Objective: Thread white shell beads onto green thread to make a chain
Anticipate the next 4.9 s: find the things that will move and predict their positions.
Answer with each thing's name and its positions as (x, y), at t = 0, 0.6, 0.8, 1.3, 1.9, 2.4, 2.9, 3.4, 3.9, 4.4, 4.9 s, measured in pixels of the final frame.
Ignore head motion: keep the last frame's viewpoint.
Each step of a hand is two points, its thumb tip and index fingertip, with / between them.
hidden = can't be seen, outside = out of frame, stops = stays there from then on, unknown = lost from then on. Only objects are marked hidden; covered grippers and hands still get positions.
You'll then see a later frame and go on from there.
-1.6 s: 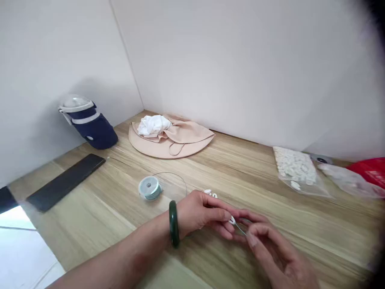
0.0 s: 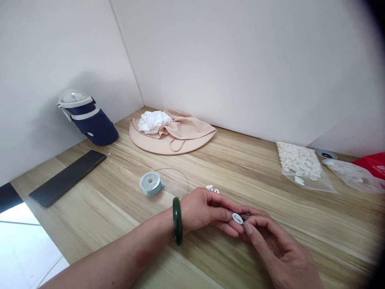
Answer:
white shell bead: (238, 218) (238, 216) (238, 214) (235, 216) (239, 223) (244, 218) (242, 215) (240, 222) (242, 211) (243, 214) (244, 214)
left hand: (242, 219)/(248, 215) (240, 217)/(245, 213) (242, 214)/(244, 212) (244, 208)/(244, 215) (250, 216)/(248, 225) (257, 224)/(249, 217) (253, 221)/(250, 215) (248, 213)/(243, 219) (250, 219)/(247, 205) (249, 222)/(247, 207) (252, 223)/(248, 210)
right hand: (247, 230)/(244, 230) (245, 226)/(241, 226) (244, 224)/(241, 227) (243, 229)/(240, 227) (244, 226)/(242, 225) (256, 225)/(253, 225) (247, 223)/(245, 226) (245, 222)/(242, 223) (251, 221)/(250, 224) (251, 222)/(247, 224) (250, 223)/(246, 222)

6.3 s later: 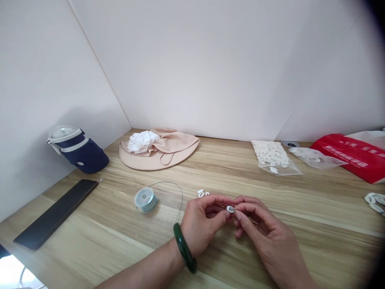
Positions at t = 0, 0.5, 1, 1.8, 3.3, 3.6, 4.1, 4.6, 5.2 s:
green thread: (235, 211) (234, 210) (233, 212) (232, 213) (249, 201) (254, 201) (233, 229) (234, 231) (234, 234)
white shell bead: (230, 210) (230, 208) (230, 211) (230, 213) hidden hidden (191, 229) stops
left hand: (235, 214)/(237, 205) (236, 213)/(238, 204) (237, 214)/(240, 202) (228, 209)/(237, 197) (251, 240)/(250, 228) (222, 225)/(227, 225) (194, 223)/(199, 223) (202, 192)/(205, 186) (205, 193)/(207, 193)
right hand: (236, 214)/(233, 214) (237, 212)/(233, 212) (235, 216)/(232, 216) (234, 210)/(233, 212) (251, 204)/(247, 210) (253, 200)/(252, 203) (256, 198)/(255, 202) (250, 203)/(249, 207) (245, 204)/(243, 207)

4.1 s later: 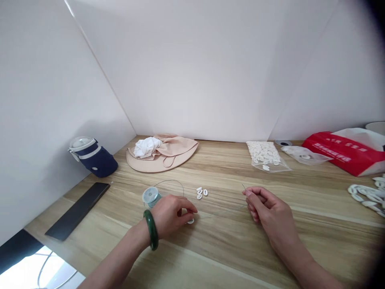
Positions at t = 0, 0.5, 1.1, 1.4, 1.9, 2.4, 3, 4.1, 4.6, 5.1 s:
green thread: (226, 218) (227, 220) (227, 222) (228, 225) (236, 220) (234, 218) (234, 200) (233, 199) (232, 199) (230, 199)
white shell bead: (199, 189) (199, 189) (200, 188) (201, 190) (225, 196) (224, 200) (226, 195) (225, 194) (226, 197) (225, 199)
left hand: (192, 214)/(197, 215) (200, 189)/(203, 184) (202, 190)/(205, 190) (206, 193)/(206, 192) (231, 192)/(229, 190) (228, 192)/(227, 198) (229, 195)/(227, 192) (227, 194)/(228, 192) (229, 196)/(230, 193) (229, 198)/(230, 197)
right hand: (244, 191)/(245, 195) (239, 195)/(240, 199) (235, 197)/(235, 200) (234, 197)/(234, 201) (234, 197)/(233, 202) (231, 200)/(229, 201) (236, 200)/(236, 202) (238, 203)/(239, 207) (232, 201)/(232, 205) (231, 203)/(230, 206)

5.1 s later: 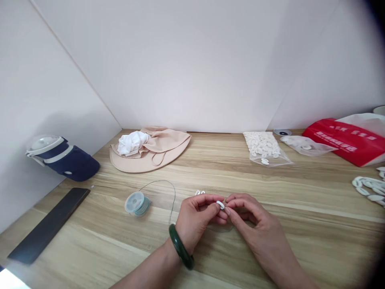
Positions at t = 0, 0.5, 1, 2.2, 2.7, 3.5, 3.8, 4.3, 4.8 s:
green thread: (226, 204) (227, 205) (225, 210) (230, 239) (235, 230) (234, 235) (225, 214) (232, 199) (226, 205)
left hand: (226, 204)/(227, 201) (226, 205)/(228, 202) (224, 203)/(224, 196) (221, 202)/(221, 195) (225, 204)/(229, 203) (230, 211)/(231, 201) (229, 214)/(232, 210) (225, 202)/(224, 199) (223, 203)/(219, 199)
right hand: (228, 209)/(227, 211) (228, 209)/(228, 211) (225, 213)/(225, 212) (227, 212)/(222, 209) (233, 205)/(231, 205) (231, 211)/(227, 209) (231, 221)/(224, 215) (237, 204)/(234, 207) (230, 208)/(227, 211)

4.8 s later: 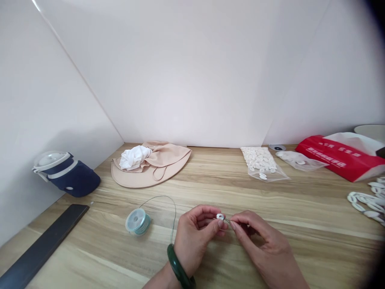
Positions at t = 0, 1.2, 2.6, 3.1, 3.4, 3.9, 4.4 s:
green thread: (228, 222) (229, 224) (218, 225) (224, 227) (237, 212) (243, 213) (245, 249)
white shell bead: (220, 217) (223, 219) (227, 233) (225, 242) (220, 250) (212, 264) (212, 267)
left hand: (225, 220)/(221, 216) (228, 222)/(226, 218) (214, 211)/(218, 214) (220, 218)/(227, 220) (243, 241)/(247, 235) (221, 247)/(222, 250) (202, 212)/(206, 212)
right hand: (232, 225)/(230, 229) (233, 227)/(229, 228) (228, 235)/(228, 233) (225, 225)/(225, 233) (240, 218)/(237, 224) (244, 211)/(243, 217) (238, 216)/(238, 221)

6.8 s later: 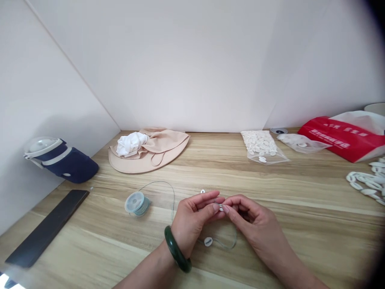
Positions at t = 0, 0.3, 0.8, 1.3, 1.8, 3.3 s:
white shell bead: (221, 208) (221, 205) (218, 200) stops
right hand: (224, 207)/(223, 211) (224, 207)/(224, 210) (235, 202)/(236, 208) (233, 205)/(236, 211) stops

